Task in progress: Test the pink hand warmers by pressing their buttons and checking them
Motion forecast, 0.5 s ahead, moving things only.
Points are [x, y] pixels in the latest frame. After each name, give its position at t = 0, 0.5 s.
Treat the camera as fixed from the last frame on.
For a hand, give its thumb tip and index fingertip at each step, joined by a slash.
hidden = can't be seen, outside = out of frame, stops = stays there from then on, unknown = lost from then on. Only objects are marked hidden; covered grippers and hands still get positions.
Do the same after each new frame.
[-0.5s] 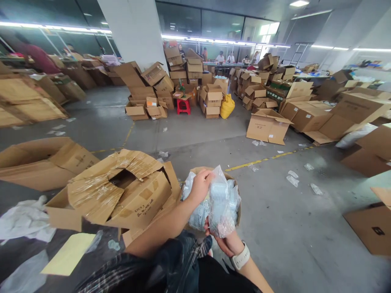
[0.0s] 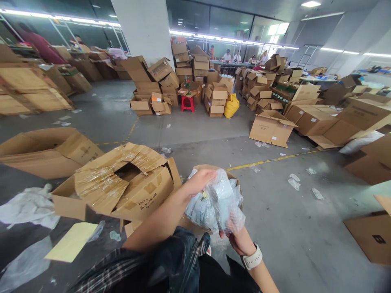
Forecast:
left hand: [220, 172]/[214, 183] [225, 184]/[221, 175]
right hand: [228, 220]/[220, 211] [219, 214]/[218, 220]

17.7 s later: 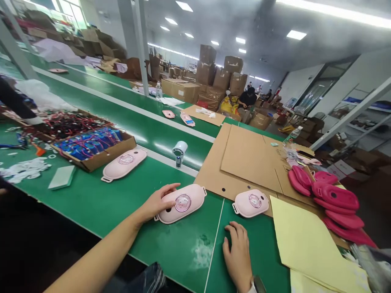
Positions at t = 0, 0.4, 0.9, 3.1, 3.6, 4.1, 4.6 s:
pink hand warmer: [181, 203] [183, 208] [195, 212] [201, 218] stops
pink hand warmer: [125, 164] [125, 164] [125, 164] [125, 164] [128, 166] [143, 170] [145, 170]
left hand: [178, 202]/[180, 187] [179, 208]/[184, 194] [197, 216]/[196, 205] [150, 177]/[151, 169] [134, 177]/[119, 162] [145, 183]/[137, 164] [150, 181]/[145, 163]
right hand: [228, 239]/[224, 230] [251, 228]/[251, 225] [252, 210]/[278, 212] [253, 209]/[261, 198] [250, 209]/[258, 200] stops

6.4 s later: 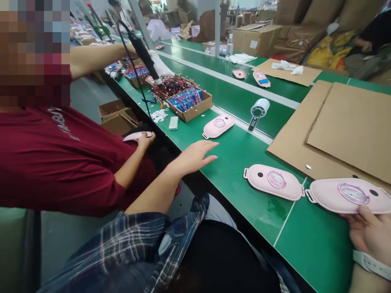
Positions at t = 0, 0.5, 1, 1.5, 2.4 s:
pink hand warmer: [350, 196] [349, 195] [351, 197] [355, 202] [305, 187]
left hand: [216, 157]/[218, 144] [233, 157]/[228, 142] [199, 169]/[197, 155] [237, 191]/[248, 172] [299, 192]/[304, 172]
right hand: [352, 202]/[364, 199] [352, 204]/[362, 196] [355, 202]/[370, 199] [347, 212]/[366, 197] [335, 189]/[339, 173]

